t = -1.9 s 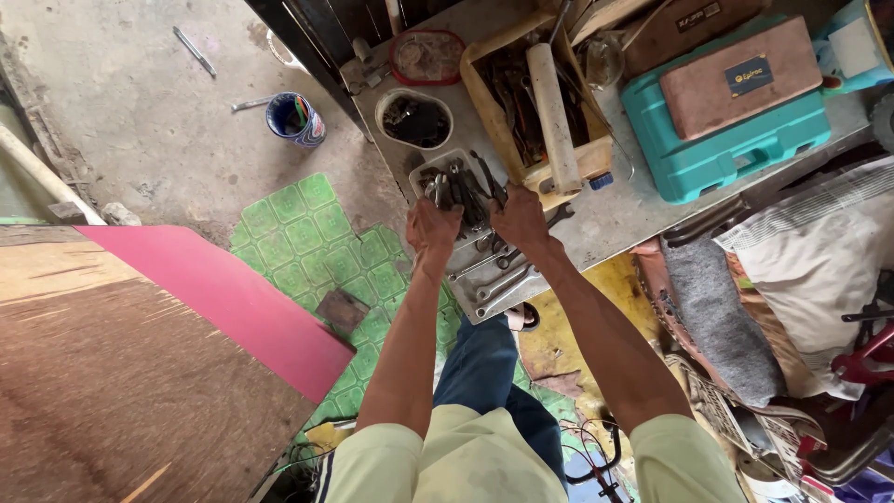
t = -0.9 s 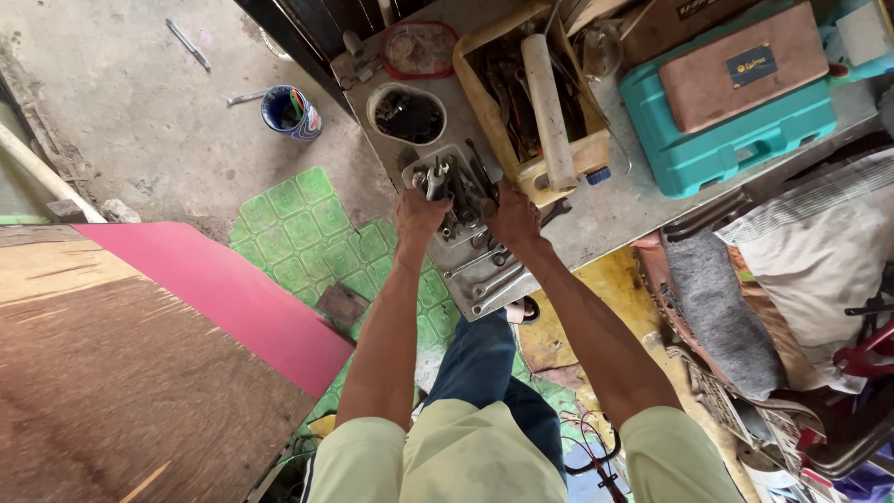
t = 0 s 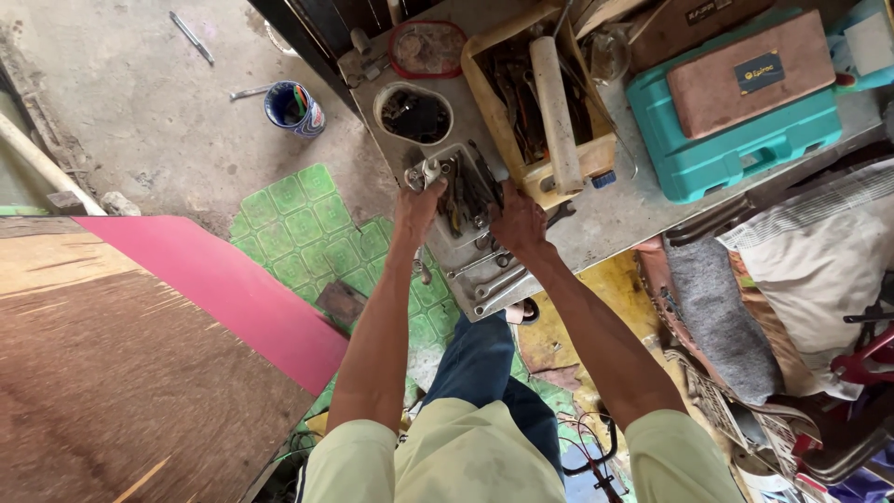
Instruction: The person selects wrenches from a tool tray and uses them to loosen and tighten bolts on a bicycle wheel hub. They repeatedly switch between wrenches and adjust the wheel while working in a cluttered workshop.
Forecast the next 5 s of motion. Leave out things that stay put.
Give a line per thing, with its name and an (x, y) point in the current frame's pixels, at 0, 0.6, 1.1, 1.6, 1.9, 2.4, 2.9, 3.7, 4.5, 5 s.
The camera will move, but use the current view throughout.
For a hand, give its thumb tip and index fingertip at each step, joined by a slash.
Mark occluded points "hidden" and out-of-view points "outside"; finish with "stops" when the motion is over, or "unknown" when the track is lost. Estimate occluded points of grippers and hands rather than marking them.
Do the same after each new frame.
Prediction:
bunch of silver wrenches: (420, 198) (416, 210) (414, 208) (439, 218) (442, 214) (434, 216) (418, 233) (404, 214) (427, 201) (433, 202)
clear plastic tool tray: (455, 193) (455, 193) (464, 197) (465, 192) (466, 196) (466, 196) (465, 211) (462, 194) (460, 187) (464, 178)
pile of assorted wrenches and pliers: (468, 191) (462, 196) (464, 195) (466, 191) (468, 196) (468, 196) (464, 212) (463, 198) (466, 190) (467, 186)
left hand: (445, 175)/(437, 201) (433, 181)/(423, 206) (426, 183)/(427, 201) (458, 194)/(441, 217) (463, 193)/(432, 214) (462, 206)/(444, 217) (447, 235)/(447, 234) (435, 212)/(435, 213) (457, 196)/(434, 219) (463, 193)/(451, 216)
right hand: (492, 207)/(505, 185) (503, 204)/(510, 187) (488, 214)/(492, 202) (490, 231)/(501, 200) (574, 254)/(577, 239) (491, 233)/(498, 209) (492, 258)/(494, 251) (462, 246)/(468, 234) (461, 218)/(494, 201) (461, 217)/(471, 212)

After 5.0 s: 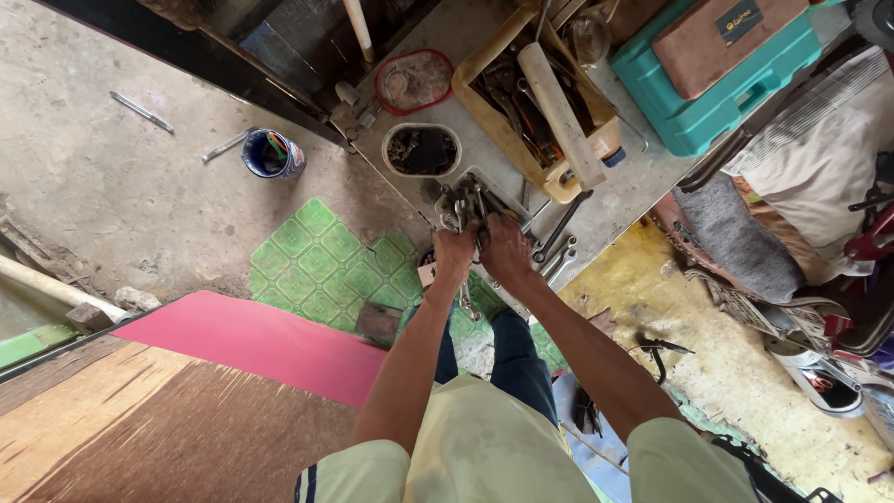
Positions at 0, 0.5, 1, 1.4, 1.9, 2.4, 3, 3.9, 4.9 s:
bunch of silver wrenches: (454, 231) (454, 231) (456, 234) (463, 224) (472, 235) (455, 232) (445, 221) (443, 226) (452, 221)
pile of assorted wrenches and pliers: (481, 205) (481, 205) (481, 207) (485, 208) (487, 201) (485, 200) (488, 198) (483, 200) (534, 198)
left hand: (479, 214)/(475, 239) (479, 210)/(475, 237) (478, 211)/(472, 238) (491, 204)/(471, 234) (497, 222)/(491, 243) (475, 215)/(474, 234) (468, 198)/(473, 197) (461, 210)/(461, 234) (469, 204)/(465, 230)
right hand: (482, 235)/(490, 227) (492, 231)/(494, 220) (481, 228)/(500, 199) (484, 252)/(500, 186) (500, 232)/(506, 189) (490, 214)/(509, 190) (498, 213)/(510, 190) (478, 225)/(505, 189) (538, 220)/(552, 201)

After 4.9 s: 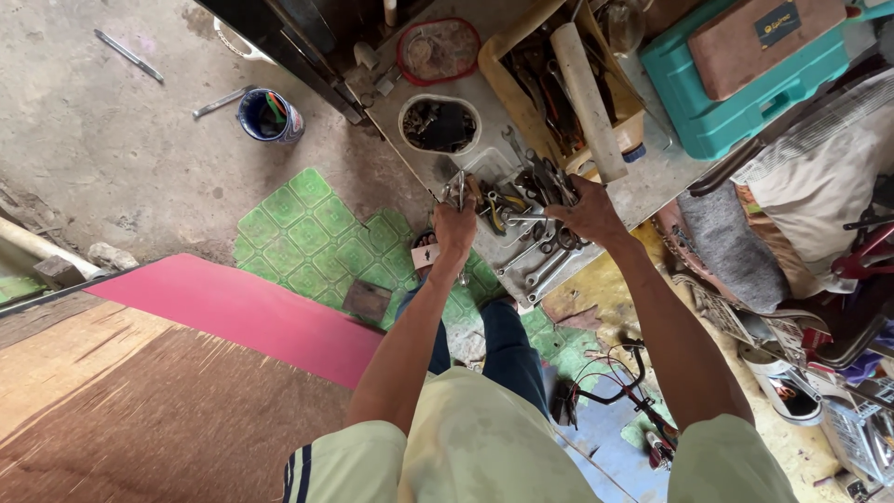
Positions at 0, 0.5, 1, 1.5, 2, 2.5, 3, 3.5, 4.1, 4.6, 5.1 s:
bunch of silver wrenches: (455, 207) (449, 207) (452, 209) (447, 208) (468, 229) (450, 220) (444, 198) (448, 191) (426, 202) (408, 200) (411, 186)
pile of assorted wrenches and pliers: (542, 190) (519, 192) (488, 200) (495, 210) (495, 208) (493, 203) stops
left hand: (475, 191)/(468, 216) (469, 192)/(464, 218) (474, 195)/(456, 200) (465, 199)/(452, 198) (491, 226)/(481, 234) (470, 215)/(464, 231) (469, 192)/(456, 212) (475, 189)/(459, 200) (448, 197)/(446, 215) (432, 196)/(430, 203) (439, 184)/(436, 189)
right hand: (543, 213)/(559, 195) (519, 215)/(528, 185) (485, 217)/(499, 187) (535, 199)/(527, 193) (525, 211)/(518, 194) (535, 204)/(531, 192) (493, 219)/(523, 177) (505, 213)/(509, 182) (529, 186)/(524, 171) (525, 177)/(525, 172) (499, 205)/(498, 178)

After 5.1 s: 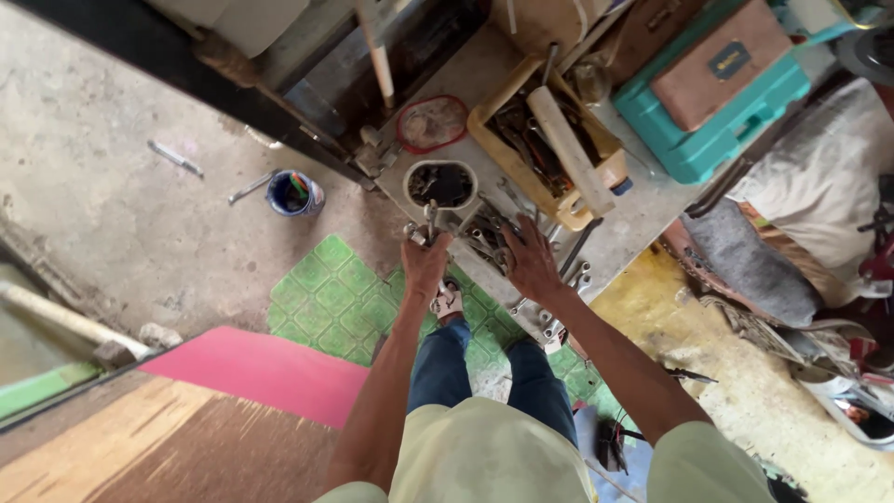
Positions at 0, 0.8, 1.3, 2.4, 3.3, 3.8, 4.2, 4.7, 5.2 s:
bunch of silver wrenches: (423, 240) (473, 220) (593, 238) outside outside outside outside stops
short dark wrench: hidden (537, 246) (630, 277) outside outside outside outside outside outside
left hand: (448, 235)/(446, 240) (504, 220)/(504, 221) (622, 250)/(618, 250) outside outside outside outside outside outside
right hand: (508, 249)/(503, 224) (545, 258)/(544, 254) (631, 299)/(643, 289) outside outside outside outside outside outside

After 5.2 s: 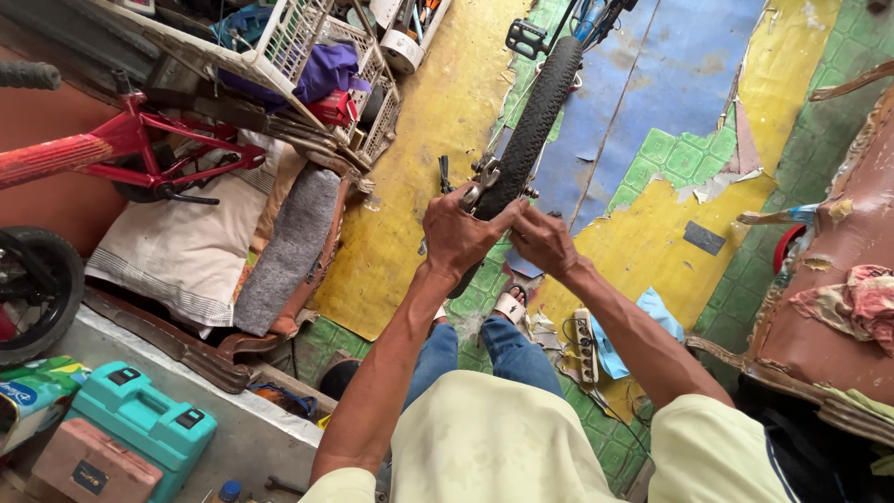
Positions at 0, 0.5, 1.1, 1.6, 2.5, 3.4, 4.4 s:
bunch of silver wrenches: (479, 183) (480, 181) (409, 301) (409, 244) (458, 245) (467, 242) (428, 249)
short dark wrench: (525, 210) (524, 214) (552, 228) (553, 217) (546, 186) (541, 190) (562, 207)
bicycle wheel with black knobby tire: (522, 148) (524, 147) (511, 165) (514, 162) (519, 155) (525, 151) (516, 143)
left hand: (521, 202)/(501, 198) (524, 202)/(500, 201) (431, 305)/(417, 293) (437, 238)/(429, 235) (488, 249)/(467, 241) (495, 246)/(476, 237) (474, 254)/(438, 237)
right hand: (509, 229)/(508, 220) (512, 235)/(512, 229) (545, 229)/(547, 221) (546, 214)/(550, 206) (525, 191)/(537, 181) (529, 189)/(536, 188) (554, 206)/(554, 205)

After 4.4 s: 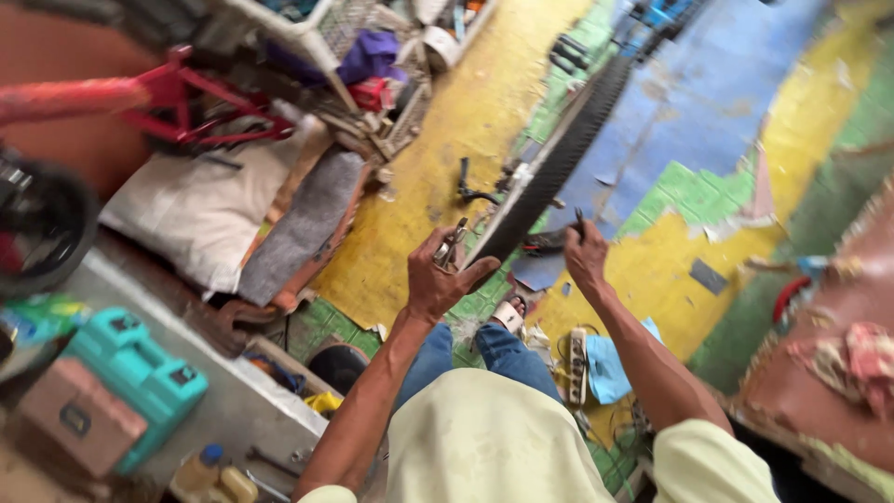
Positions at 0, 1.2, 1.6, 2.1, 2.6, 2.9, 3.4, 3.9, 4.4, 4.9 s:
bunch of silver wrenches: (448, 247) (340, 442) (319, 478) (314, 410) (411, 314) (478, 246) (482, 168) (501, 168) (502, 171) (494, 175)
short dark wrench: (580, 226) (355, 392) (280, 433) hidden hidden hidden hidden hidden hidden hidden
long silver combination wrench: hidden (356, 442) (347, 468) (332, 400) (445, 327) (621, 259) (592, 211) (586, 225) (625, 159) (579, 204)
bicycle wheel with black knobby tire: (550, 170) (550, 170) (550, 170) (550, 170) (550, 170) (550, 130) (550, 131) (563, 133) (565, 134) (555, 141)
left hand: (494, 260)/(460, 238) (327, 423)/(344, 415) (310, 458)/(322, 447) (293, 386)/(313, 371) (422, 283)/(451, 290) (507, 235)/(492, 257) (595, 158)/(549, 125) (600, 140)/(579, 110) (602, 140)/(582, 120) (597, 145)/(575, 119)
right hand: (572, 225)/(572, 224) (340, 393)/(345, 389) (287, 421)/(284, 412) (349, 382)/(333, 373) (442, 346)/(432, 342) (610, 258)/(607, 248) (585, 213)/(589, 204) (572, 221)/(577, 213) (601, 153)/(595, 163) (560, 180)/(559, 183)

